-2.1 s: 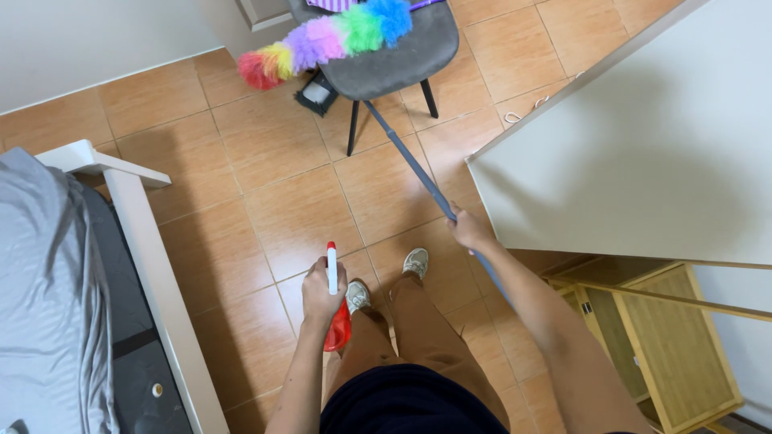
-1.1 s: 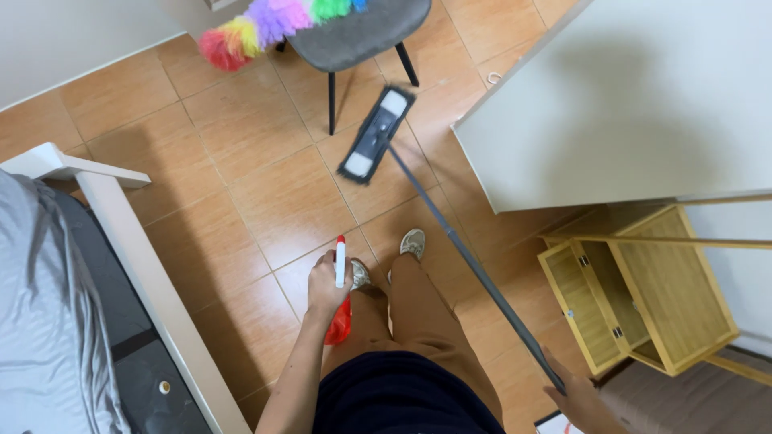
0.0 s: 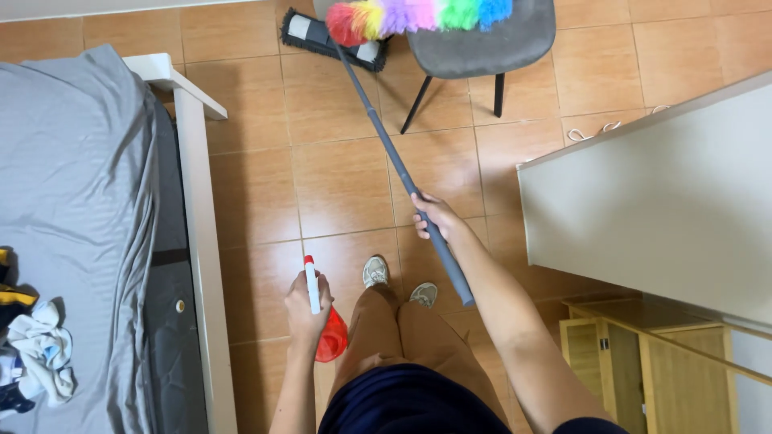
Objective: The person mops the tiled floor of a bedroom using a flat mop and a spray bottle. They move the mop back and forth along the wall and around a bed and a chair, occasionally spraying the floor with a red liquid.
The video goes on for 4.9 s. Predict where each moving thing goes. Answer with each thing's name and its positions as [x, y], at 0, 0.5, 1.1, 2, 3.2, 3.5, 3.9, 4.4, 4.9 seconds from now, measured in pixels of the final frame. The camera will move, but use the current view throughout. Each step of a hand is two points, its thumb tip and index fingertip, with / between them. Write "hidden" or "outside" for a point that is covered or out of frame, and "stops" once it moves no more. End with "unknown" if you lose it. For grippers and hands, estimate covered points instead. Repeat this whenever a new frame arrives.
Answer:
flat mop with grey handle: [370, 112] [441, 218] [539, 288] [423, 107] [483, 157] [486, 132] [511, 173] [530, 186] [525, 221]
red spray bottle with white nozzle: [324, 316] [375, 296] [462, 307] [301, 237] [300, 140] [312, 134] [364, 101] [394, 94] [371, 97]
left hand: [321, 276]/[320, 279] [380, 256]/[373, 259] [477, 270]/[467, 271] [309, 198]/[304, 200] [319, 106]/[314, 108] [336, 106]/[330, 107] [396, 77]/[388, 79] [435, 76]/[418, 75] [411, 74]/[400, 76]
right hand: [413, 201]/[411, 190] [510, 350]/[501, 330] outside [439, 200]/[443, 203] [520, 209]/[522, 182] [519, 161]/[525, 160] [540, 202]/[551, 204] [561, 214]/[560, 217] [534, 258]/[545, 262]

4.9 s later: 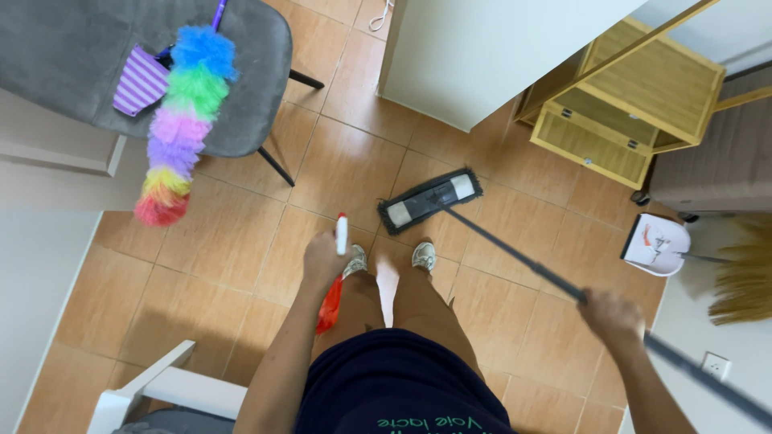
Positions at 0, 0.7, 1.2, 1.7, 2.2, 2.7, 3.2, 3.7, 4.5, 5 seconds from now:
flat mop with grey handle: [537, 268] [469, 190] [399, 176] [432, 248] [412, 189] [432, 240] [399, 136] [410, 244] [527, 312] [419, 254]
red spray bottle with white nozzle: [333, 282] [309, 314] [296, 353] [309, 346] [308, 347] [317, 331] [312, 332] [321, 338] [321, 347] [294, 354]
left hand: [349, 235]/[339, 240] [309, 263]/[304, 276] [292, 308]/[291, 322] [309, 298]/[307, 311] [307, 296]/[304, 308] [320, 283]/[314, 292] [311, 284]/[309, 297] [329, 289]/[321, 294] [330, 301]/[323, 303] [299, 304]/[295, 313]
right hand: [575, 303]/[584, 295] [509, 213]/[505, 200] [427, 203]/[427, 200] [474, 316]/[476, 295] [455, 245]/[454, 225] [466, 308]/[468, 286] [427, 188]/[429, 172] [452, 309]/[454, 290] [600, 400]/[618, 402] [489, 304]/[501, 303]

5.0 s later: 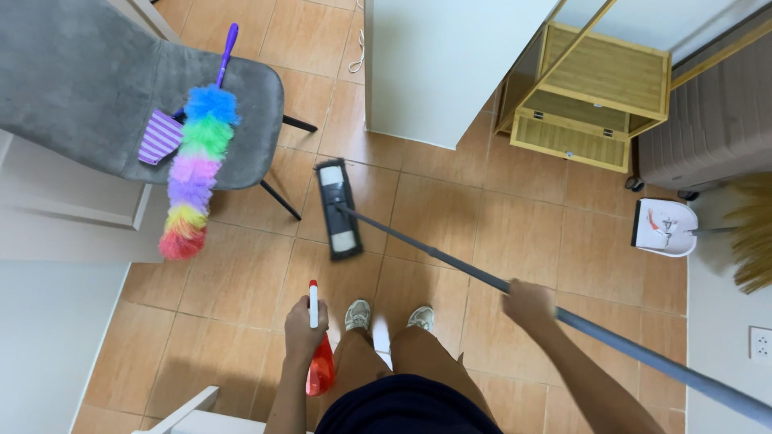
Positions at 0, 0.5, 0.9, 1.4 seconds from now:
flat mop with grey handle: [433, 252] [395, 217] [522, 248] [629, 223]
red spray bottle with white nozzle: [318, 347] [312, 322] [398, 239] [470, 191]
left hand: [321, 299]/[317, 309] [316, 277]/[312, 288] [412, 202]/[403, 204] [487, 155]/[474, 159]
right hand: [504, 296]/[517, 295] [446, 250]/[435, 232] [566, 304]/[569, 286] [680, 284]/[687, 278]

